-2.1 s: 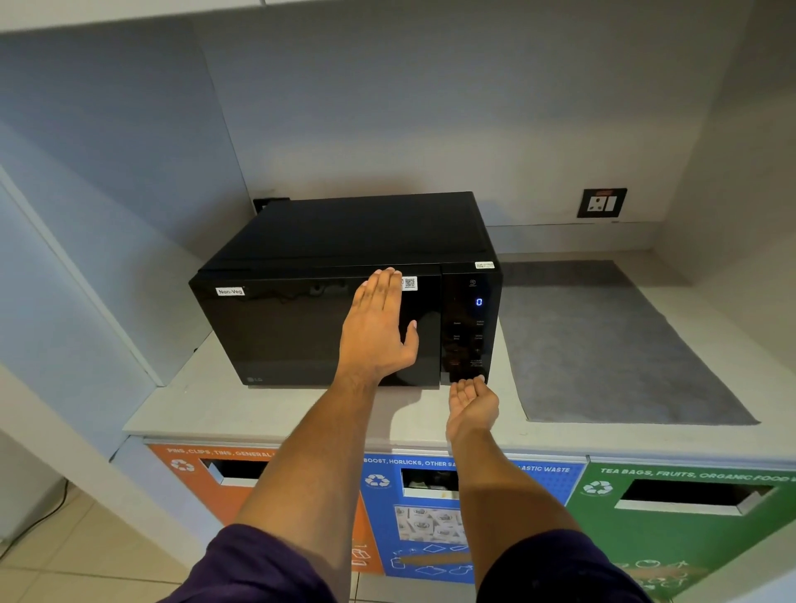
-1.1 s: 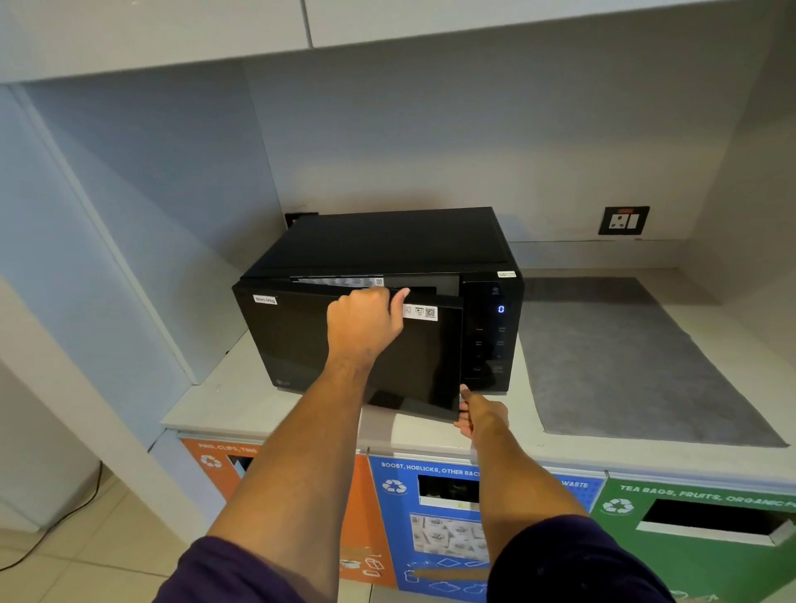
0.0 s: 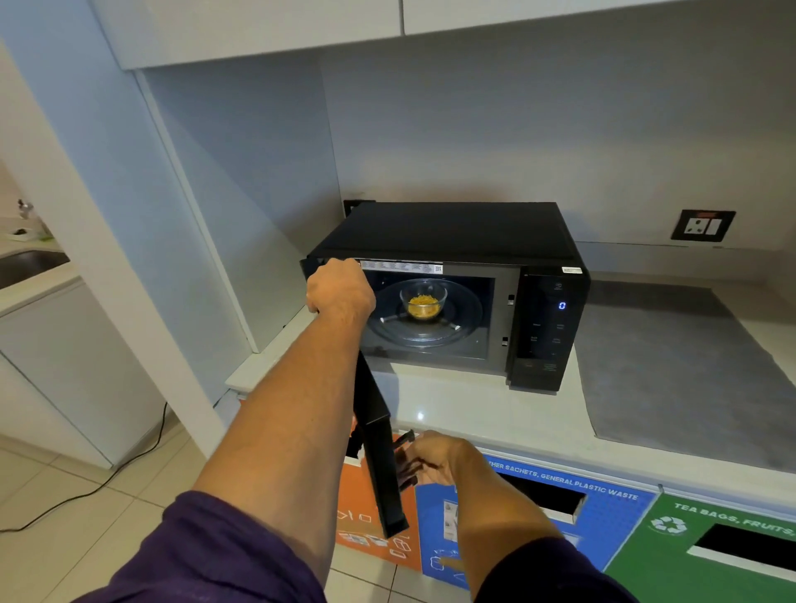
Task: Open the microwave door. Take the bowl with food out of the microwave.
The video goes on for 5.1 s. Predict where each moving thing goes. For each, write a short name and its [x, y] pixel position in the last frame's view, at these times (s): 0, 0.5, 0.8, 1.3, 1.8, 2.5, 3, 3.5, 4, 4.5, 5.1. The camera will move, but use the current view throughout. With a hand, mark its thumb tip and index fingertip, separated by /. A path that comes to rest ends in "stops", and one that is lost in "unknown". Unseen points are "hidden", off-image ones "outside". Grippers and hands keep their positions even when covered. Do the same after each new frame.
black microwave door: [353, 383] [281, 388] [263, 398] [235, 413] [252, 392] stops
small glass bowl of yellow food: [424, 302] [424, 302] [424, 302] [424, 302] [424, 302] [424, 302] [421, 309] [431, 315] [461, 357] [548, 387] [644, 385]
right hand: [400, 468]/[392, 469] [343, 451]/[330, 454] unknown

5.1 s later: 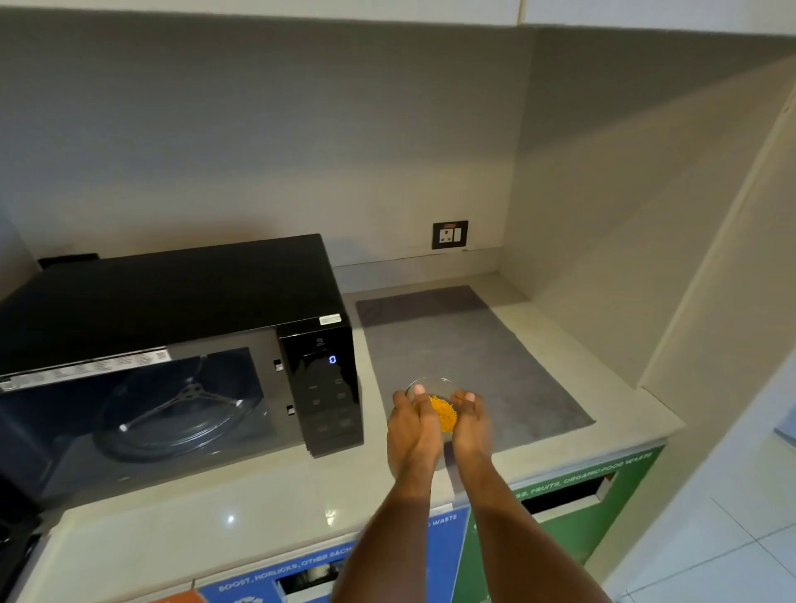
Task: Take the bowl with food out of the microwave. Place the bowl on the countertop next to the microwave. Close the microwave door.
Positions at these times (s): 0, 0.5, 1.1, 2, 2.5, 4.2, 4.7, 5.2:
black microwave door: [12, 537] [12, 537] [12, 537] [12, 537] [12, 537] outside [73, 555] [97, 522]
small glass bowl of yellow food: [437, 409] [462, 361] stops
left hand: [415, 385]/[412, 393] [440, 351]/[446, 356] [438, 353]/[442, 359] [382, 470]/[370, 442] [251, 482]/[248, 475] outside [61, 426]/[1, 434] [47, 373]/[19, 394]
right hand: [470, 394]/[451, 399] [484, 347]/[474, 350] [485, 343]/[480, 352] [416, 449]/[430, 417] [329, 482]/[343, 444] outside [195, 562]/[191, 593] [166, 405]/[164, 382]

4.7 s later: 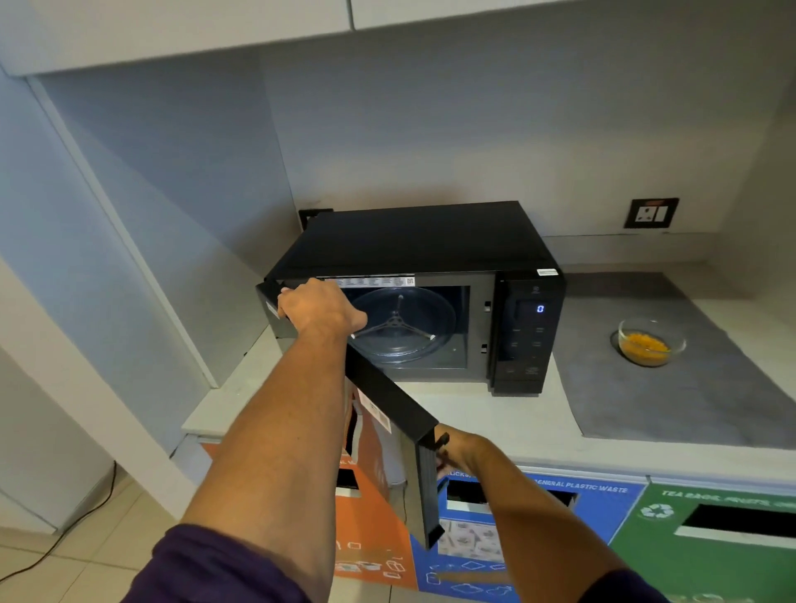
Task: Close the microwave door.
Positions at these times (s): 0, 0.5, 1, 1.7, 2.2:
black microwave door: [358, 400] [371, 385] [382, 359] [387, 338] [389, 337]
left hand: [353, 317]/[322, 314] [352, 278]/[331, 291] [409, 281]/[389, 259] [435, 281]/[409, 250] [438, 278]/[411, 250]
right hand: [414, 439]/[414, 457] [451, 307]/[438, 294] [443, 323]/[427, 302] [480, 305]/[512, 260] [484, 305]/[517, 272]

